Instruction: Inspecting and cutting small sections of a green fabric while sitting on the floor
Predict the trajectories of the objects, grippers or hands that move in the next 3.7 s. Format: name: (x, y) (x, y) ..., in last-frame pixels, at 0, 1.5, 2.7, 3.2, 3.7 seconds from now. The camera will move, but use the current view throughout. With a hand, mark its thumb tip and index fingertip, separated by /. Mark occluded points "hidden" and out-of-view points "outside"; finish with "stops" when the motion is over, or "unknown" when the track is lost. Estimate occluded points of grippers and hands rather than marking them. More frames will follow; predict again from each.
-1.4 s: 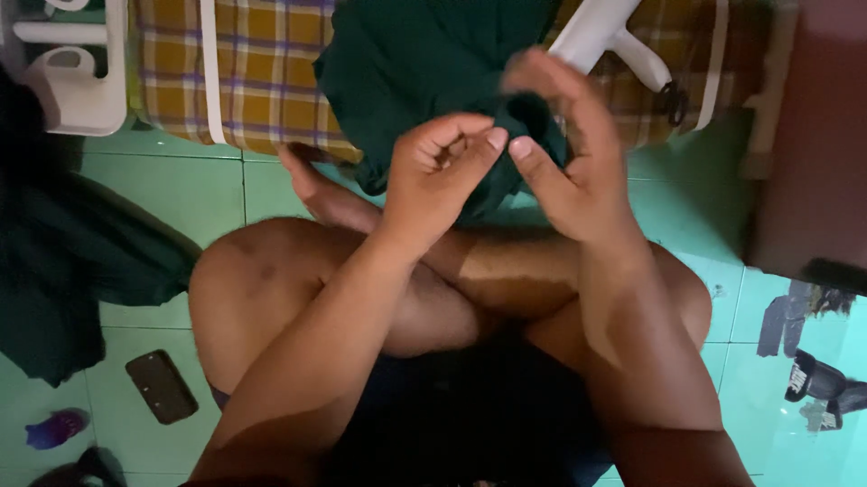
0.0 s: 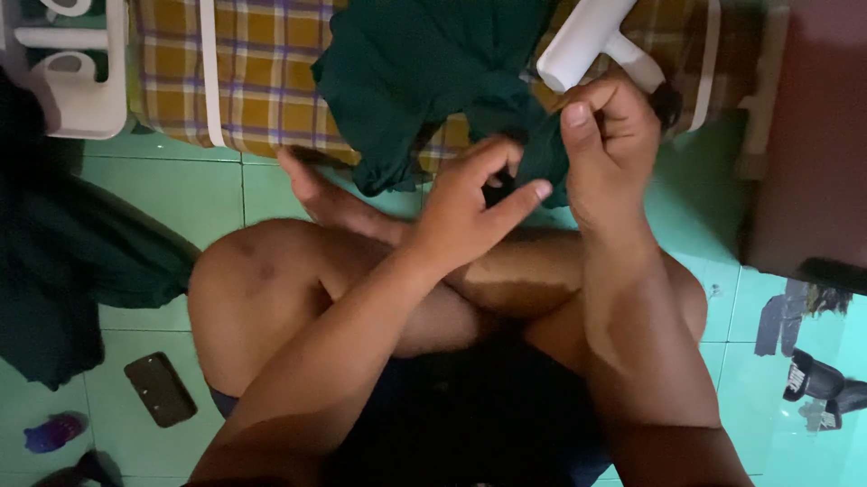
dark green fabric garment: (436, 74) (461, 92) (437, 67) (442, 67) (431, 69)
left hand: (544, 186)/(516, 183) (488, 197)/(481, 196) (384, 72)/(386, 80) (390, 71)/(395, 78) (498, 148)/(502, 130)
right hand: (576, 103)/(578, 130) (794, 55)/(781, 0) (507, 129)/(505, 136) (508, 117)/(509, 118) (521, 138)/(494, 89)

